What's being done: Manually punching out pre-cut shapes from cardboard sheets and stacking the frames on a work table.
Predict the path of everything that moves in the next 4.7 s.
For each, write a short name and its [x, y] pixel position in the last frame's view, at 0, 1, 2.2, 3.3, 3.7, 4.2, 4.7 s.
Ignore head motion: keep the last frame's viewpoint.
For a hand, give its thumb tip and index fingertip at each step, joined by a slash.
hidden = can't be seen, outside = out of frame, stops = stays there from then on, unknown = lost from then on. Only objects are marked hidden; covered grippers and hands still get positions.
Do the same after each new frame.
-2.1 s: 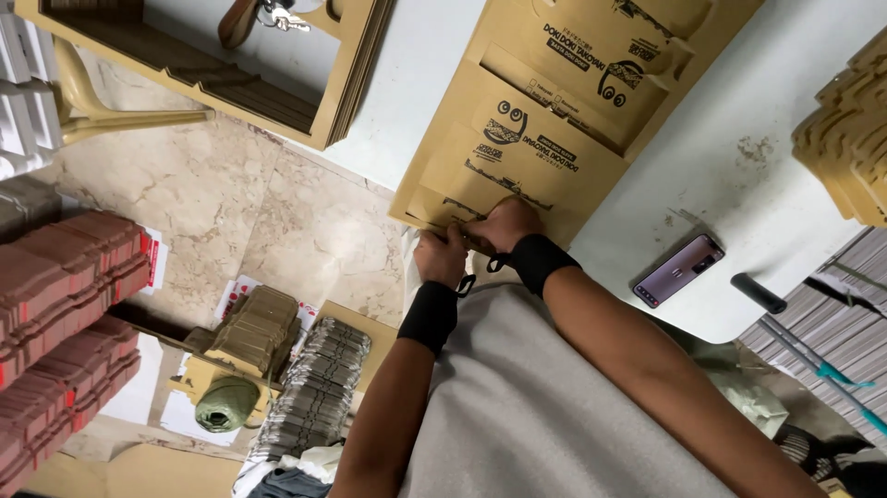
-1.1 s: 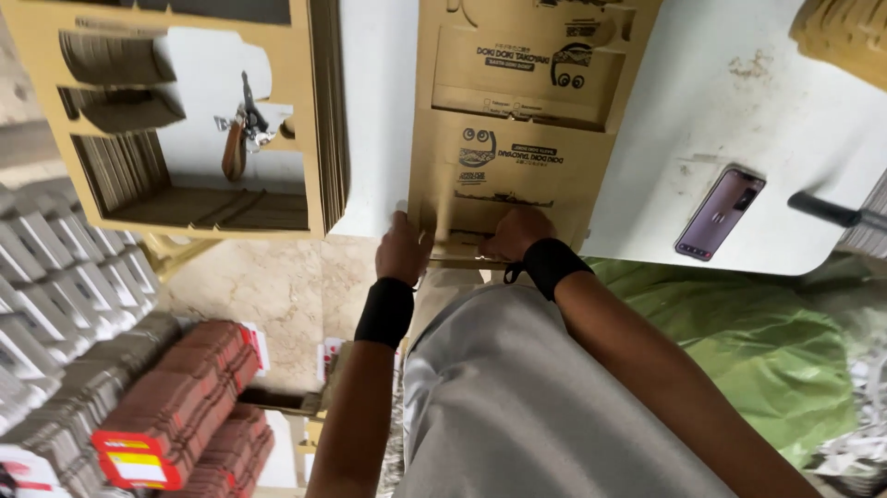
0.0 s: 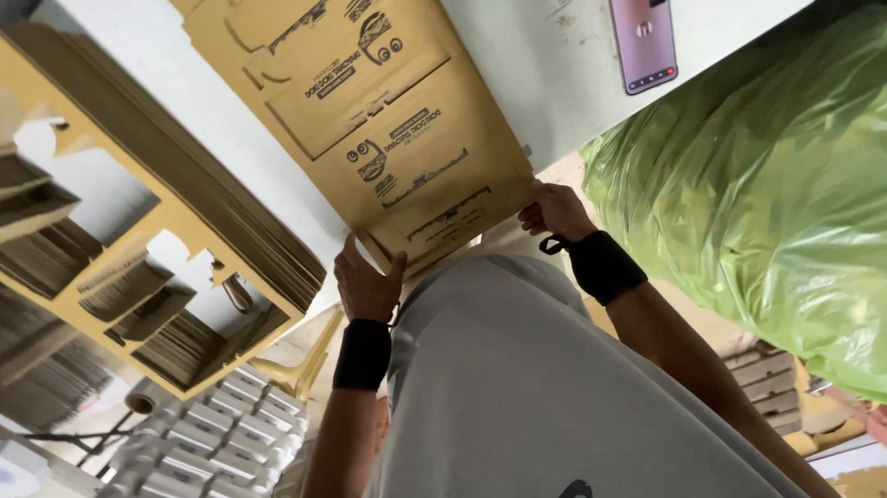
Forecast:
left hand: [402, 256]/[350, 235] [504, 198]/[491, 113] [409, 172]/[391, 151] [353, 202]/[325, 192] [353, 197]/[327, 195] [348, 190]/[326, 187] [350, 190]/[328, 187]
right hand: [534, 182]/[527, 198] [529, 191]/[517, 214] [540, 196]/[527, 219] [485, 128]/[502, 111] [481, 117]/[499, 111] stops

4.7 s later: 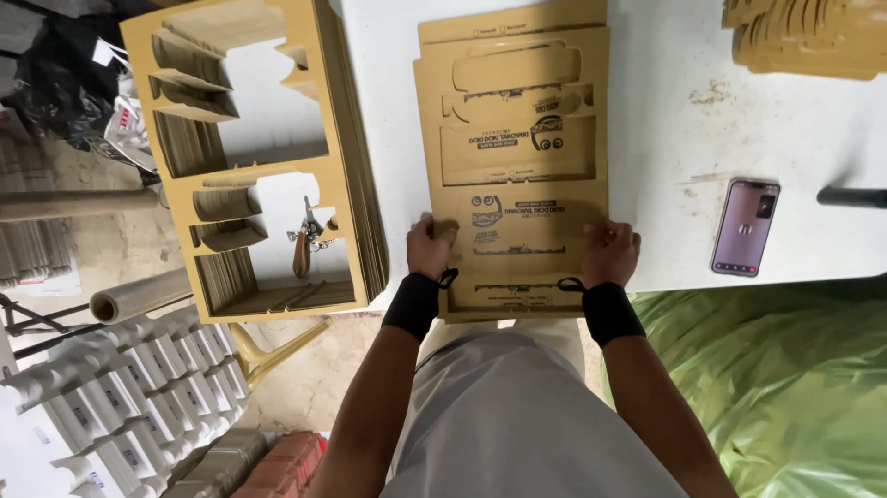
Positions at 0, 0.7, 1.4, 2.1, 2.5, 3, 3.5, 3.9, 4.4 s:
left hand: [460, 226]/[435, 215] [462, 239]/[433, 224] [457, 222]/[450, 217] [452, 224]/[438, 221] [466, 242]/[454, 240] [441, 246]/[430, 228] [444, 253]/[434, 250] [449, 253]/[439, 250] [451, 277]/[435, 279]
right hand: [587, 227]/[605, 230] [587, 226]/[603, 229] [590, 229]/[605, 228] [457, 224]/[474, 247] [478, 242]/[488, 251] [457, 246]/[469, 270] [459, 247]/[475, 261] [448, 251]/[471, 262] [454, 247]/[463, 260]

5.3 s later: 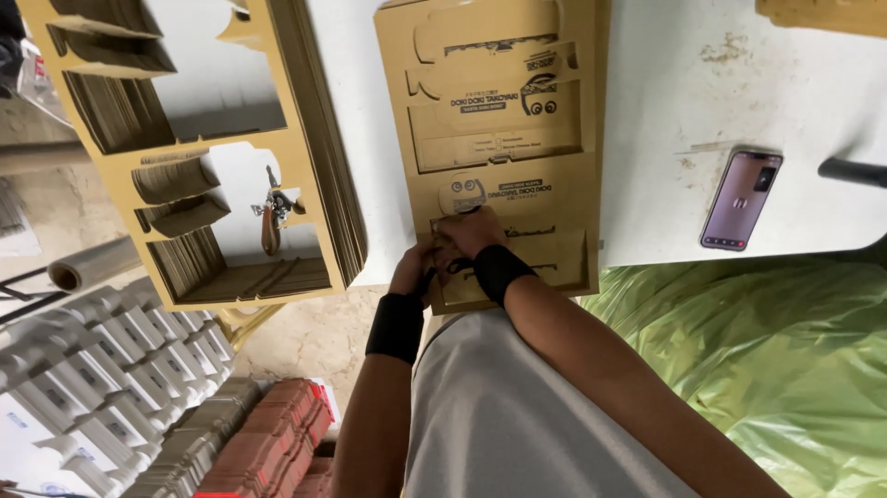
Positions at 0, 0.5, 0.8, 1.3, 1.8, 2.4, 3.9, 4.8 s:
left hand: [450, 234]/[445, 241] [445, 242]/[449, 263] [447, 247]/[447, 265] [436, 238]/[429, 251] [451, 227]/[433, 230] [448, 219]/[419, 210] [433, 220]/[410, 195] [436, 221]/[413, 197]
right hand: [434, 224]/[452, 238] [440, 226]/[452, 241] [443, 229]/[453, 242] [448, 251]/[463, 268] [454, 262]/[475, 272] [454, 220]/[465, 245] [575, 216]/[592, 194] [572, 203]/[598, 191]

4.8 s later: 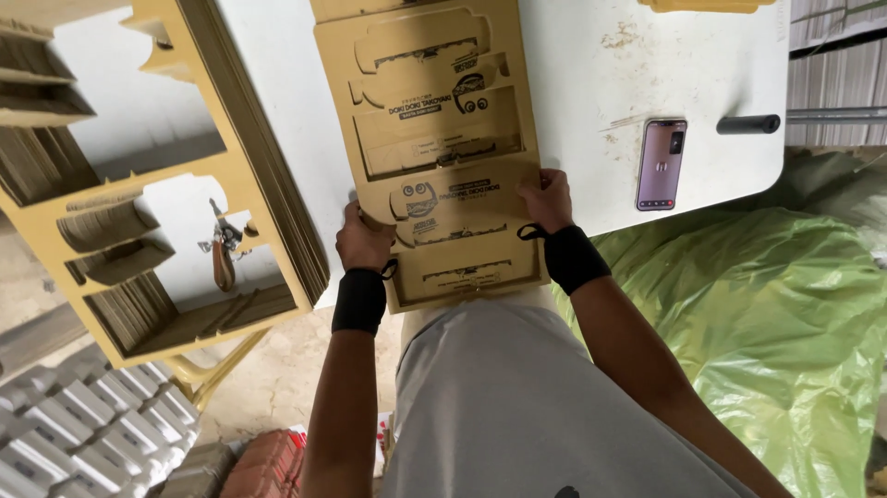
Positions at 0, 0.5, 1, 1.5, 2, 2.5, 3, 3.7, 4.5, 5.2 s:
left hand: [392, 223]/[364, 205] [392, 227]/[367, 204] [394, 229]/[364, 207] [520, 187]/[438, 160] [515, 182]/[426, 163] [506, 183]/[429, 159] [502, 179]/[428, 159] [505, 179]/[427, 154] [526, 201]/[450, 164] [530, 186]/[442, 167]
right hand: [515, 187]/[537, 174] [521, 185]/[531, 178] [521, 177]/[527, 175] [519, 181]/[523, 178] [512, 173]/[517, 178] [500, 181]/[532, 194] [502, 177]/[537, 185] [515, 175]/[537, 172] [520, 200]/[529, 175] [523, 198]/[527, 191]

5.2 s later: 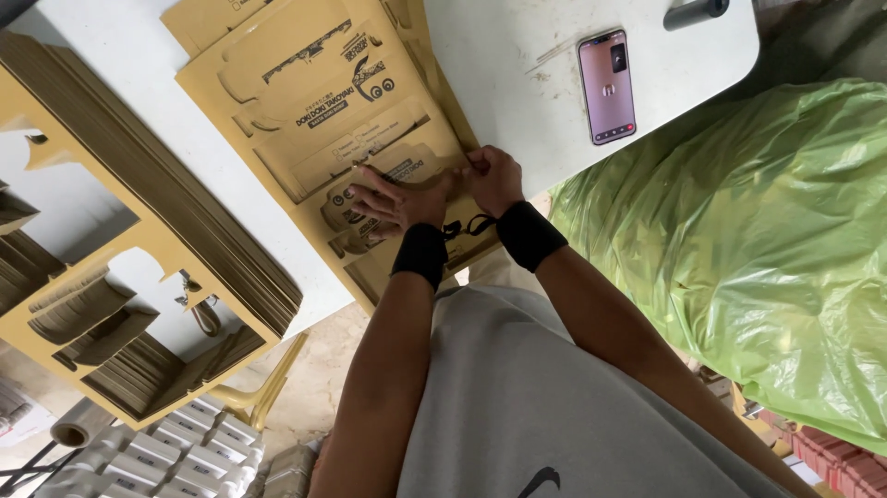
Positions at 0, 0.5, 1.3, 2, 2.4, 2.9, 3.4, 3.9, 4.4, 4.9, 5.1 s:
bunch of die-cut cardboard sheet frames: [353, 173] [352, 165] [351, 163] [349, 168] [355, 166] [405, 144] [379, 128] [384, 147] [367, 150] stops
left hand: [455, 160]/[359, 167] [456, 158]/[357, 168] [449, 160]/[356, 167] [445, 163]/[355, 164] [440, 169]/[352, 162] [425, 198]/[401, 189] [486, 180]/[421, 145] [472, 198]/[421, 155] [455, 198]/[405, 149] [451, 203]/[401, 141] [449, 198]/[396, 133]
right hand: [465, 169]/[469, 159] [468, 172]/[471, 164] [459, 167]/[464, 162] [460, 183]/[465, 185] [470, 189]/[478, 178] [518, 193]/[523, 188] [472, 193]/[470, 170] [473, 169]/[482, 180] [448, 148]/[467, 152] [450, 141]/[459, 158] [447, 126]/[463, 140]

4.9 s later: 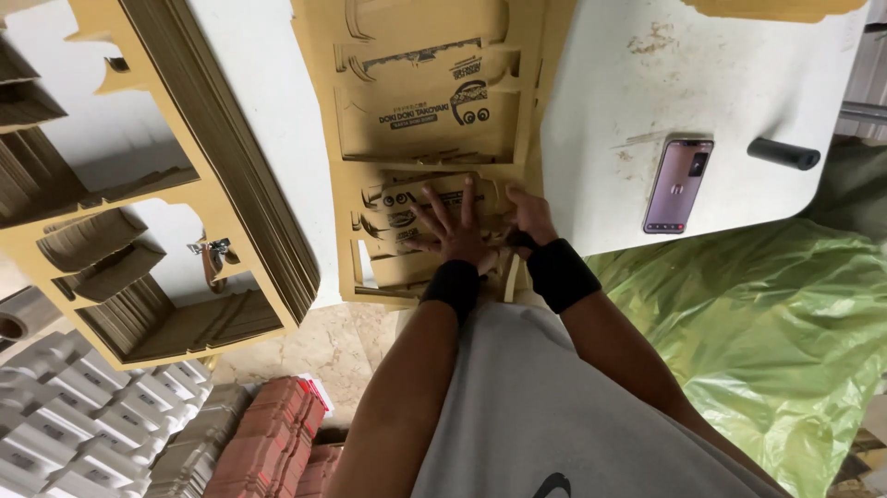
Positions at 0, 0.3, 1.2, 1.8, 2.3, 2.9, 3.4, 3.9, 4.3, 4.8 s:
bunch of die-cut cardboard sheet frames: [432, 169] [434, 166] [419, 194] [526, 393] outside outside outside [255, 451] outside outside
torn cardboard frame strip: hidden hidden hidden hidden hidden hidden [593, 472] [527, 199] stops
left hand: [489, 244]/[467, 175] [494, 245]/[468, 171] [342, 187]/[326, 150] [444, 436]/[460, 435] outside outside outside outside outside outside
right hand: [507, 184]/[507, 197] [513, 174]/[516, 182] [522, 236]/[512, 252] [615, 390]/[592, 381] [649, 482]/[626, 478] outside/[623, 495] [605, 411]/[561, 385] [554, 204]/[564, 193] [600, 394]/[619, 362] [621, 415]/[640, 381]

